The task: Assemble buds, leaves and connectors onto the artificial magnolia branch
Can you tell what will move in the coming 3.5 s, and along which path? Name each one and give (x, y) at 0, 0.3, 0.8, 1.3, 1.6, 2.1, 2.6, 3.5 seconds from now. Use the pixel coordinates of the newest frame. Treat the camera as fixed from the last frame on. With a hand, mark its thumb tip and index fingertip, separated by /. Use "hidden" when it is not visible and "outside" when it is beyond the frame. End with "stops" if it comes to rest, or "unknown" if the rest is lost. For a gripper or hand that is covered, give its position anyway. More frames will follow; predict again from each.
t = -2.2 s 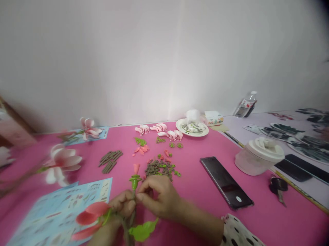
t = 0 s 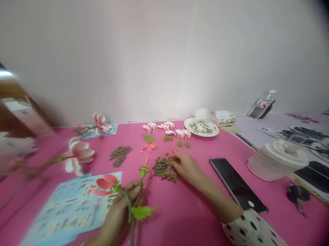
artificial magnolia branch with pink buds and green leaf: (131, 202) (131, 203) (132, 203) (132, 204) (133, 204) (133, 205) (136, 204) (138, 206)
small brown connector piece: hidden hidden hidden hidden hidden (159, 169) (148, 181) (146, 185)
left hand: (141, 186)/(142, 186) (141, 187)/(142, 186) (143, 188)/(143, 190) (142, 189)/(143, 190) (143, 190)/(143, 190) (142, 188)/(143, 190) (144, 188)/(143, 194) (145, 190)/(143, 199)
right hand: (174, 162)/(170, 161) (173, 163)/(170, 163) (174, 163)/(170, 163) (173, 164)/(171, 166) (169, 166)/(167, 169) (158, 167)/(162, 173) (148, 180)/(153, 187) (146, 184)/(150, 187)

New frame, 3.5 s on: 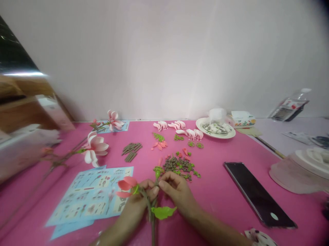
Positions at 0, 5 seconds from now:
right hand: (158, 181)/(161, 185) (158, 191)/(161, 192)

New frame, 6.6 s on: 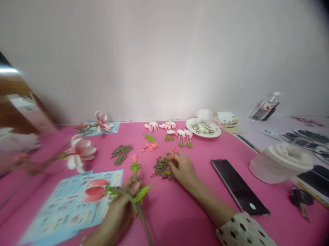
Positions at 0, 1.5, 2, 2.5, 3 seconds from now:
left hand: (142, 183)/(140, 182) (148, 188)/(148, 188) stops
right hand: (171, 161)/(169, 162) (156, 176)/(150, 176) (156, 176)/(154, 174) (156, 176)/(154, 175) (154, 178)/(151, 180)

